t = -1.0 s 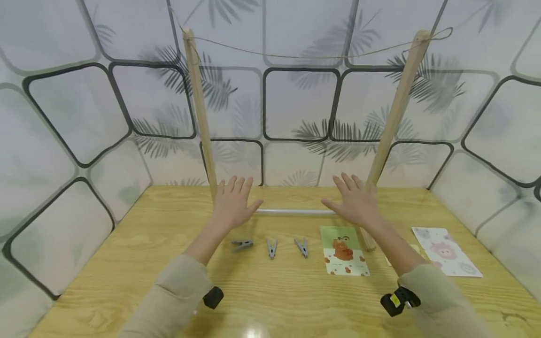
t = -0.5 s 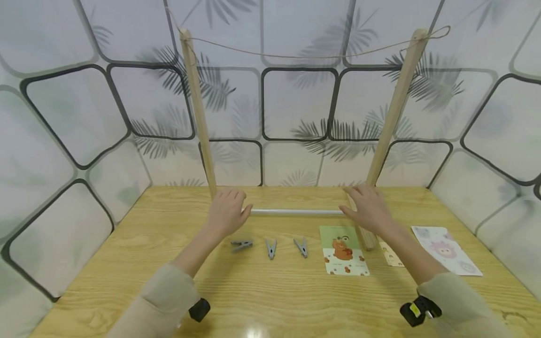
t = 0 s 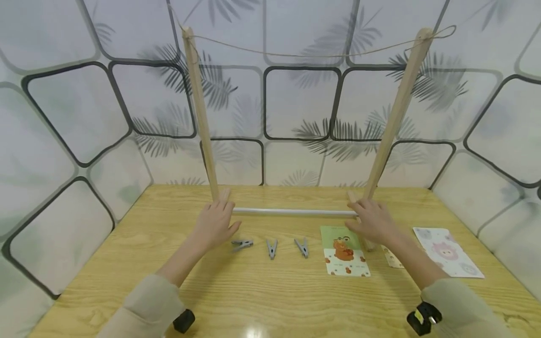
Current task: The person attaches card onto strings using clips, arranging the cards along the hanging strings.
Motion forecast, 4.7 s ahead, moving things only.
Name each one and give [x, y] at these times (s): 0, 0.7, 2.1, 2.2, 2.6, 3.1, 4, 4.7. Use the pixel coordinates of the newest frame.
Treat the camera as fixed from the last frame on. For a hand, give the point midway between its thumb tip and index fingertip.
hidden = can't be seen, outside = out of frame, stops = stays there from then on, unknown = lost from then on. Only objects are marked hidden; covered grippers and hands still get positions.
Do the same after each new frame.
green card with bear: [344, 251] [344, 251] [343, 253] [343, 253] [344, 252] [343, 243] [342, 229] [326, 201]
gray clothespin: [243, 245] [243, 245] [245, 245] [245, 244] [243, 240] [241, 232] [241, 219] [233, 210]
left hand: [236, 214] [236, 230] [237, 245] [237, 245] [235, 243] [234, 236] [232, 220] [231, 208]
right hand: [347, 214] [346, 221] [345, 233] [345, 234] [344, 231] [351, 219] [356, 204] [348, 190]

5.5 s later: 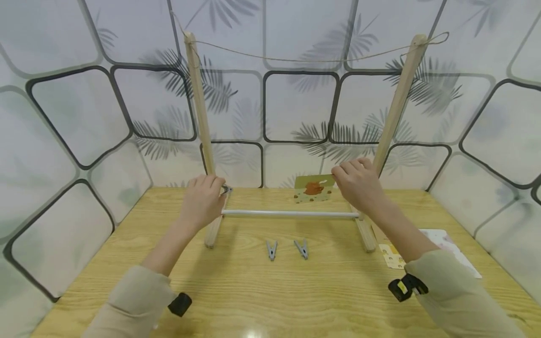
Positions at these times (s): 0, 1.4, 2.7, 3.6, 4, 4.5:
green card with bear: [314, 189] [299, 170] [288, 137] [277, 129] [280, 127] [271, 116]
gray clothespin: [227, 190] [213, 138] [215, 79] hidden hidden hidden
left hand: [224, 189] [207, 136] [204, 75] [198, 50] [205, 49] [215, 48]
right hand: [334, 172] [321, 151] [312, 120] [301, 109] [303, 106] [294, 96]

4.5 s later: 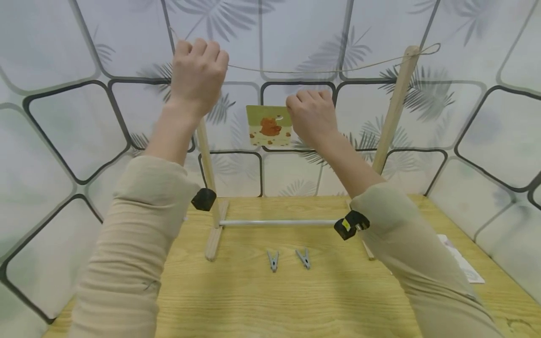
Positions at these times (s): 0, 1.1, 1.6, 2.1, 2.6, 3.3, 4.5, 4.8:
green card with bear: [270, 126] [257, 111] [253, 105] [250, 100] [248, 104] [245, 116] [239, 117] [239, 117]
left hand: [213, 61] [219, 65] [219, 66] [222, 64] [222, 60] [216, 68] [222, 108] [223, 125]
right hand: [292, 106] [276, 88] [272, 83] [269, 81] [269, 82] [268, 87] [302, 115] [322, 134]

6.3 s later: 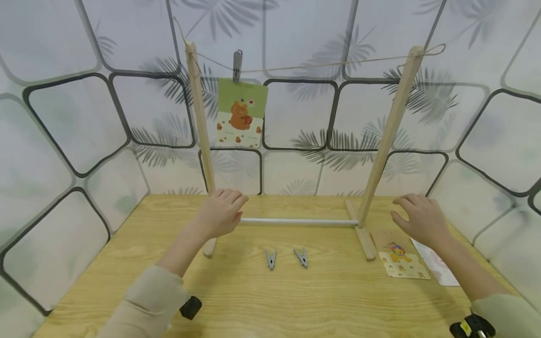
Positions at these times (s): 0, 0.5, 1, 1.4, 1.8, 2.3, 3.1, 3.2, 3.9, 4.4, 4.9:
yellow-brown card with lion: [398, 253] [398, 253] [398, 253] [398, 253] [400, 253] [401, 254] [401, 253] [401, 252] [401, 243] [401, 236] [385, 217]
gray clothespin: [270, 260] [270, 260] [270, 260] [273, 261] [272, 261] [273, 261] [273, 259] [273, 258] [271, 249] stops
left hand: [244, 205] [258, 230] [266, 242] [273, 252] [275, 254] [271, 254] [270, 254] [270, 253] [265, 243] stops
right hand: [393, 209] [403, 220] [399, 230] [393, 234] [389, 236] [389, 239] [395, 236] [397, 236] [410, 220] [404, 209] [394, 200]

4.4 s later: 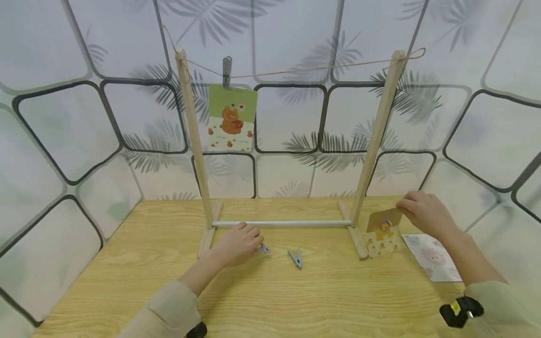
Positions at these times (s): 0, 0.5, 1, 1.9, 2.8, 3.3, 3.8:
yellow-brown card with lion: [385, 233] [367, 215] [351, 210] [340, 207] [335, 201] [328, 197] [323, 193]
gray clothespin: [264, 249] [264, 248] [263, 245] [262, 220] [262, 191] [262, 175] [266, 171]
left hand: [259, 245] [259, 245] [258, 242] [259, 218] [263, 188] [261, 171] [268, 163]
right hand: [394, 208] [384, 200] [372, 196] [356, 190] [353, 185] [346, 182] [342, 178]

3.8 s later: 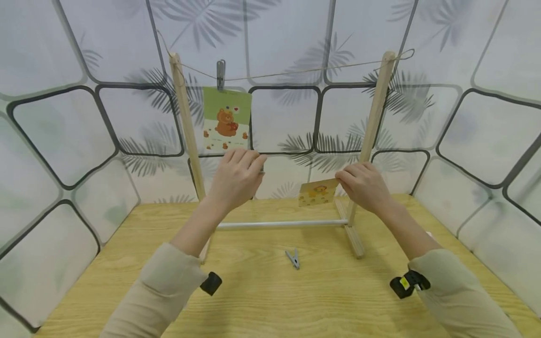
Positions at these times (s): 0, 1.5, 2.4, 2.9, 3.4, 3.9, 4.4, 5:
yellow-brown card with lion: [318, 192] [315, 174] [311, 154] [310, 145] [308, 143] [305, 141] [305, 140] [303, 133]
gray clothespin: [261, 172] [269, 135] [265, 104] [269, 91] [269, 82] [268, 77] hidden hidden
left hand: [263, 163] [268, 123] [260, 99] [260, 91] [263, 81] [258, 78] [254, 78] [263, 78]
right hand: [336, 177] [334, 156] [332, 136] [332, 128] [330, 125] [327, 121] [326, 120] [325, 113]

